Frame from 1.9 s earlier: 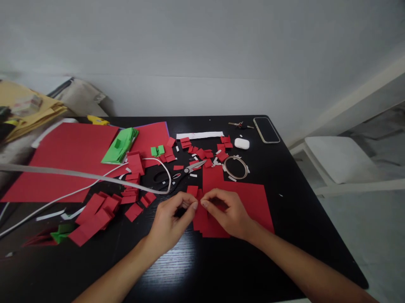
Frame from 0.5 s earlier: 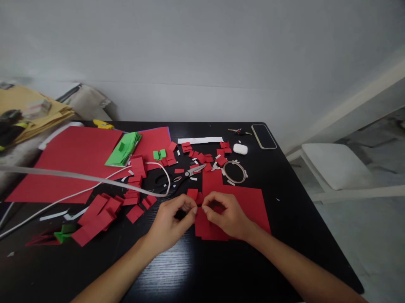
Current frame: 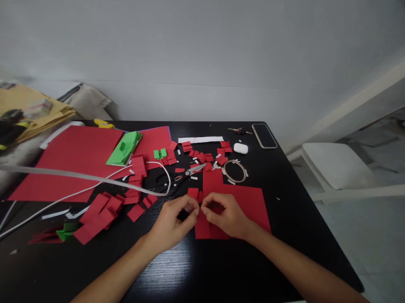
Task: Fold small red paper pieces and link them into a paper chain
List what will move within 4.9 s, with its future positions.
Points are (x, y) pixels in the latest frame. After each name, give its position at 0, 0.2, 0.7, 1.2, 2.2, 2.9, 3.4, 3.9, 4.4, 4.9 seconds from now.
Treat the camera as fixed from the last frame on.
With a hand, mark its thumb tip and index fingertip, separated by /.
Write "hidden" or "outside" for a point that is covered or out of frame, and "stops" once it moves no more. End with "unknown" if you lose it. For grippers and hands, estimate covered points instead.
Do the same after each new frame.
red paper strip: (201, 221) (201, 219) (200, 218) (200, 216) (197, 212) stops
left hand: (197, 209)/(198, 215) (195, 207)/(196, 213) (193, 206)/(193, 210) (194, 204)/(194, 208) (190, 201)/(192, 206) stops
right hand: (202, 209)/(202, 211) (203, 207)/(203, 210) (206, 205)/(206, 207) (206, 203)/(206, 206) (206, 201)/(205, 204) stops

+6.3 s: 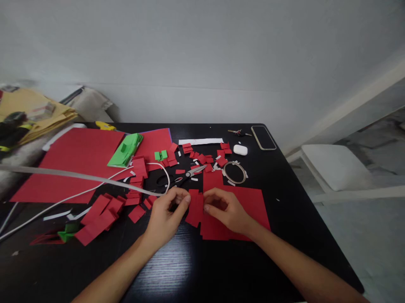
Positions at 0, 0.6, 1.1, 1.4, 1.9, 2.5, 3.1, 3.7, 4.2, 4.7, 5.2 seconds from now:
red paper strip: (196, 208) (196, 207) (198, 202) (199, 202) (201, 207) (203, 203) (204, 199) (203, 198) (200, 202) stops
left hand: (189, 196)/(189, 200) (190, 197)/(193, 197) (193, 198)/(192, 194) (197, 201)/(195, 196) (200, 207)/(195, 199) (200, 209)/(205, 203) (201, 211)/(207, 207) (202, 214)/(205, 210) (201, 208)/(191, 204) (198, 203)/(194, 201) (197, 202)/(193, 202)
right hand: (203, 207)/(200, 202) (203, 206)/(199, 197) (204, 208)/(202, 191) (204, 210)/(206, 179) (209, 191)/(207, 179) (207, 195)/(212, 184) (204, 200)/(208, 188) (203, 202)/(210, 190) (203, 205)/(207, 195) (202, 206)/(209, 194) (201, 208)/(204, 199)

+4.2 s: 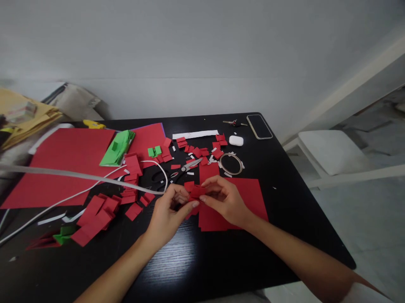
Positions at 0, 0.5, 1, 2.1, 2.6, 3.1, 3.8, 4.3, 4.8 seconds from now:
left hand: (197, 201)/(188, 199) (194, 197)/(190, 195) (193, 196)/(189, 196) (192, 200)/(191, 200) (196, 199)/(195, 193) (196, 197)/(195, 192) (192, 201)/(190, 197) (194, 200)/(188, 194) (195, 203)/(193, 197)
right hand: (199, 198)/(203, 188) (198, 200)/(205, 187) (197, 201)/(200, 192) (196, 202)/(200, 196) (199, 196)/(201, 191) (200, 196)/(202, 190) (198, 200)/(198, 194) stops

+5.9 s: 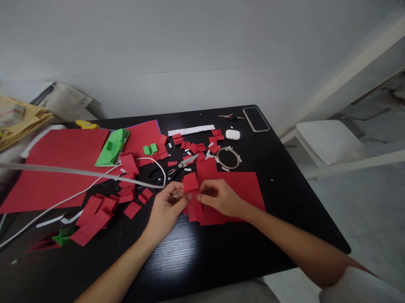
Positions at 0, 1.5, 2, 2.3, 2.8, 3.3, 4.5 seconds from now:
right hand: (195, 197)/(201, 200) (196, 195)/(197, 193) stops

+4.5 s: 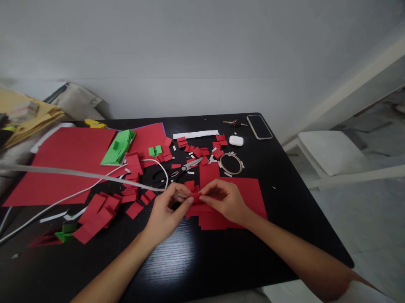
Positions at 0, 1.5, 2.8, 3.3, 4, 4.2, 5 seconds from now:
red paper strip: (196, 199) (201, 199) (194, 201) (196, 204) (197, 208) (197, 207) (194, 196)
left hand: (194, 198)/(190, 195) (197, 198)/(198, 196) (190, 192)/(189, 195) (195, 195)/(194, 202) (199, 199)/(196, 205) (196, 197)/(195, 204) (190, 188)/(193, 195)
right hand: (199, 199)/(202, 195) (200, 195)/(198, 189) (197, 195)/(200, 199) (198, 199)/(199, 203) (197, 199)/(198, 204) (197, 197)/(199, 202) (195, 200)/(194, 195)

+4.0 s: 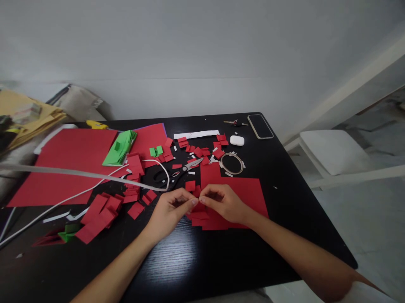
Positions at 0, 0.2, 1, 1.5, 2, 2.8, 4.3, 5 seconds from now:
red paper strip: (198, 208) (198, 207) (195, 196) (200, 194) (202, 184) (198, 184) (197, 191) (201, 222)
left hand: (200, 200)/(197, 205) (197, 197)/(196, 204) (191, 188)/(194, 195) (195, 198)/(193, 188) (197, 198)/(194, 190) (193, 197)/(194, 197) (190, 200)/(194, 197) (196, 201)/(197, 204)
right hand: (198, 199)/(200, 204) (198, 197)/(200, 202) (196, 200)/(195, 195) (206, 180)/(208, 185) (202, 189)/(206, 183) (204, 191)/(213, 187) (204, 198)/(210, 189) (200, 200)/(201, 202)

